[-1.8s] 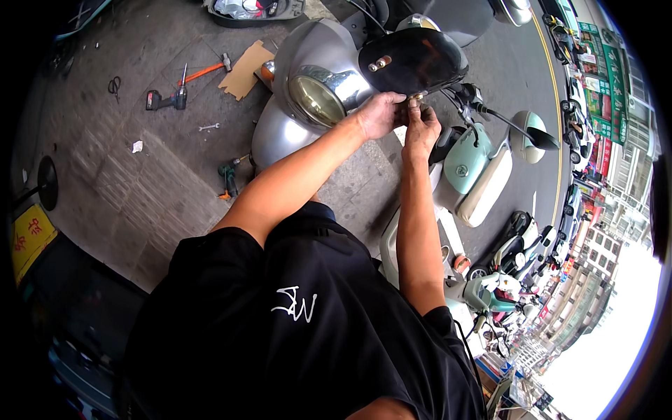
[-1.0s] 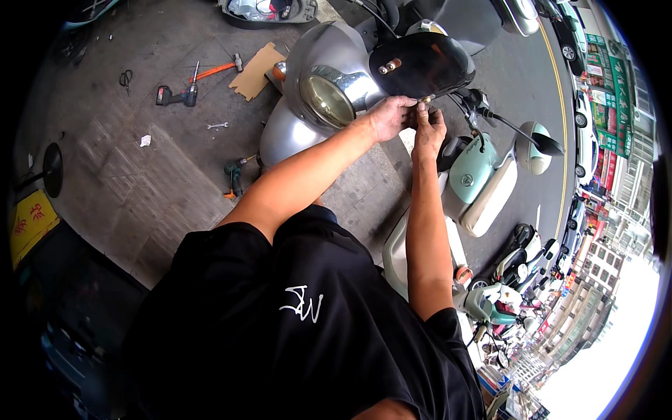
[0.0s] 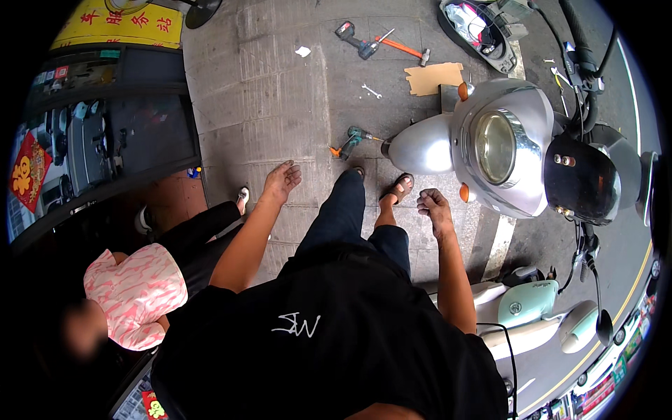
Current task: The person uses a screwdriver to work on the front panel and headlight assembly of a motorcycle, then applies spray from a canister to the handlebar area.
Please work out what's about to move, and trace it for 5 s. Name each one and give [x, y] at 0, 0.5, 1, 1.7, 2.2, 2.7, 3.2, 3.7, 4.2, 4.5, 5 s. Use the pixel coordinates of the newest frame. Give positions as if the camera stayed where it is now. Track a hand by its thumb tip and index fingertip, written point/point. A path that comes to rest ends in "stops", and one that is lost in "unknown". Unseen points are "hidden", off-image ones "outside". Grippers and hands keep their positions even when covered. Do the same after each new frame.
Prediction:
orange T-handle screwdriver: [342, 148] [342, 148] [342, 148] [342, 148] [333, 145] [316, 160] [368, 184] [401, 208] [511, 151] [518, 157] [517, 175]
left hand: [290, 163]/[295, 162] [314, 165]/[319, 169] [318, 146]/[324, 150] [331, 149]/[332, 147] [334, 147]/[335, 149] [317, 146]/[327, 151] [380, 175]/[384, 179] [412, 193]/[413, 191] [523, 138]/[521, 138] [528, 149]/[526, 148] [528, 165]/[524, 159]
right hand: [424, 193]/[422, 194] [382, 154]/[387, 154] [360, 102]/[367, 98] [370, 97]/[376, 95] [350, 119]/[352, 121] [318, 167]/[321, 151] [441, 203]/[447, 196] [600, 245]/[596, 241] [569, 265]/[570, 265] [567, 244]/[563, 236] [541, 175]/[528, 165]

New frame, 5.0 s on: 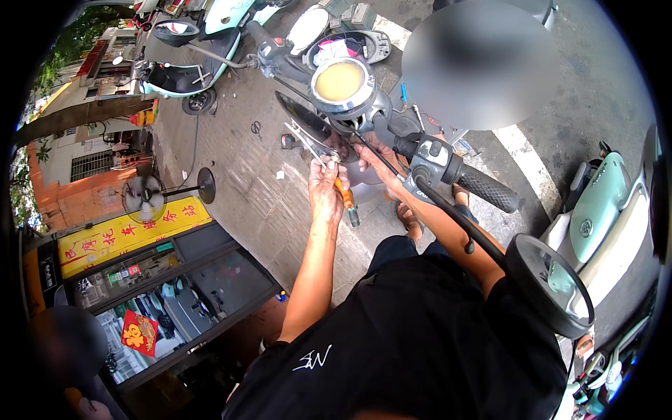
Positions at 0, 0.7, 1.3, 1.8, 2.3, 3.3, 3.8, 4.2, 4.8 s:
orange T-handle screwdriver: [333, 176] [346, 198] [345, 207] [345, 202] [344, 200] [349, 194] [350, 197] [354, 200] [318, 209]
left hand: [333, 161]/[331, 159] [332, 177]/[339, 178] [335, 180]/[344, 193] [339, 181]/[342, 191] [341, 173]/[348, 177] [343, 162]/[349, 167] [344, 162]/[350, 165] [346, 162]/[355, 165] [321, 198]/[331, 202]
right hand: [357, 148]/[354, 150] [351, 161]/[347, 148] [348, 168]/[341, 160] [351, 167]/[344, 162] [352, 166]/[350, 167] [358, 154]/[359, 158] [355, 154]/[360, 161] [360, 155]/[362, 158] [365, 156]/[368, 160]

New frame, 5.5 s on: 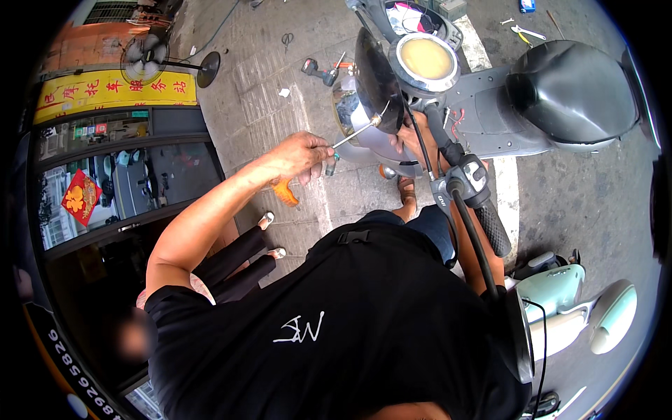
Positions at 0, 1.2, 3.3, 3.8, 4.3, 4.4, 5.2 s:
left hand: [331, 151]/[329, 163] [346, 138]/[342, 152] [350, 145]/[339, 153] [343, 144]/[335, 150] [350, 140]/[339, 150] [354, 141]/[343, 151] [286, 106]/[298, 117]

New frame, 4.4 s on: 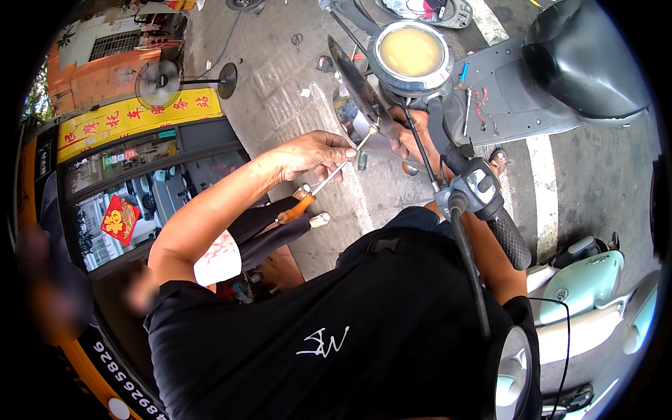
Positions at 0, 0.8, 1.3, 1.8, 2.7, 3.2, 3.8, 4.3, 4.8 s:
orange T-handle screwdriver: [320, 187] [313, 184] [335, 197] [356, 195] [359, 174] [359, 168] [364, 158] stops
left hand: [357, 152]/[349, 162] [284, 127]/[297, 135] [354, 147]/[360, 158] [335, 135]/[348, 151] [358, 128]/[358, 125] [367, 121]/[366, 120] [377, 114]/[377, 111] stops
right hand: [385, 124]/[382, 128] [425, 156]/[425, 152] [424, 127]/[423, 130] [365, 177]/[366, 161] [406, 127]/[395, 122] [394, 115]/[390, 107] [400, 106]/[403, 103] [407, 104]/[407, 104] [409, 104]/[412, 106]

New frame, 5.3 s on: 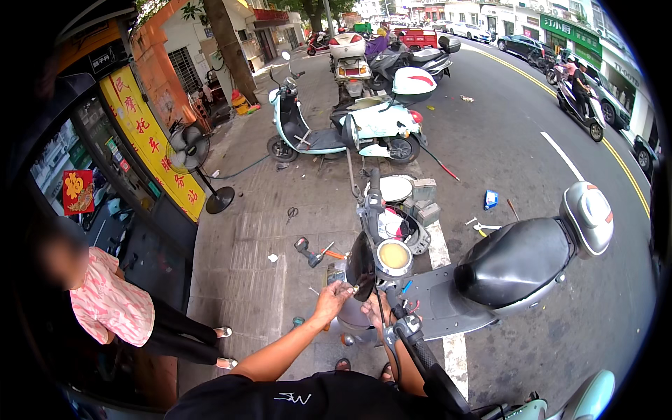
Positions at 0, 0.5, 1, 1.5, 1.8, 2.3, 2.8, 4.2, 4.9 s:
orange T-handle screwdriver: [328, 321] hidden hidden hidden hidden hidden [323, 319] [279, 300] [298, 323]
left hand: [351, 288]/[351, 290] [354, 288]/[349, 295] [356, 291]/[347, 289] [356, 290]/[351, 290] [356, 290]/[351, 297] [357, 292]/[352, 286] [354, 290]/[351, 298] [269, 259]/[278, 268] [293, 316]/[302, 319]
right hand: [371, 291]/[373, 293] [369, 289]/[371, 291] [369, 290]/[371, 291] [368, 291]/[370, 292] [366, 291]/[368, 292] [366, 291]/[368, 291] [364, 289]/[366, 289] [370, 289]/[371, 288] [388, 279]/[385, 279]

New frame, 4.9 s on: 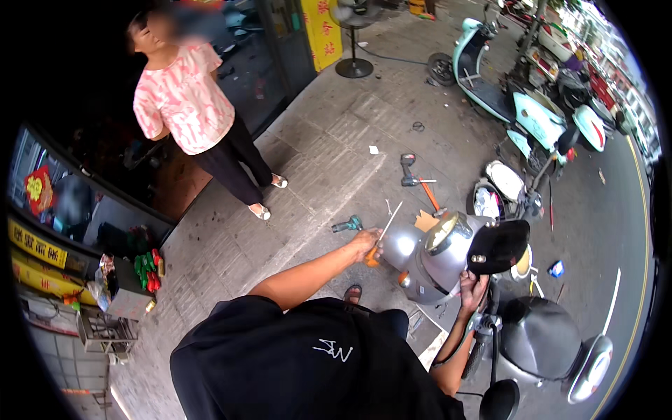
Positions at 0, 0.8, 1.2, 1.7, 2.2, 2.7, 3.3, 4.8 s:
orange T-handle screwdriver: [380, 238] [419, 246] [416, 246] [421, 242] [415, 243] [417, 241] [417, 235] [422, 240]
left hand: [382, 229]/[386, 237] [434, 250]/[422, 251] [430, 250]/[420, 252] [434, 247]/[423, 248] [430, 248]/[420, 249] [431, 244]/[426, 246] [431, 242]/[424, 241] [446, 257]/[437, 250]
right hand: [483, 265]/[482, 262] [464, 256]/[466, 259] stops

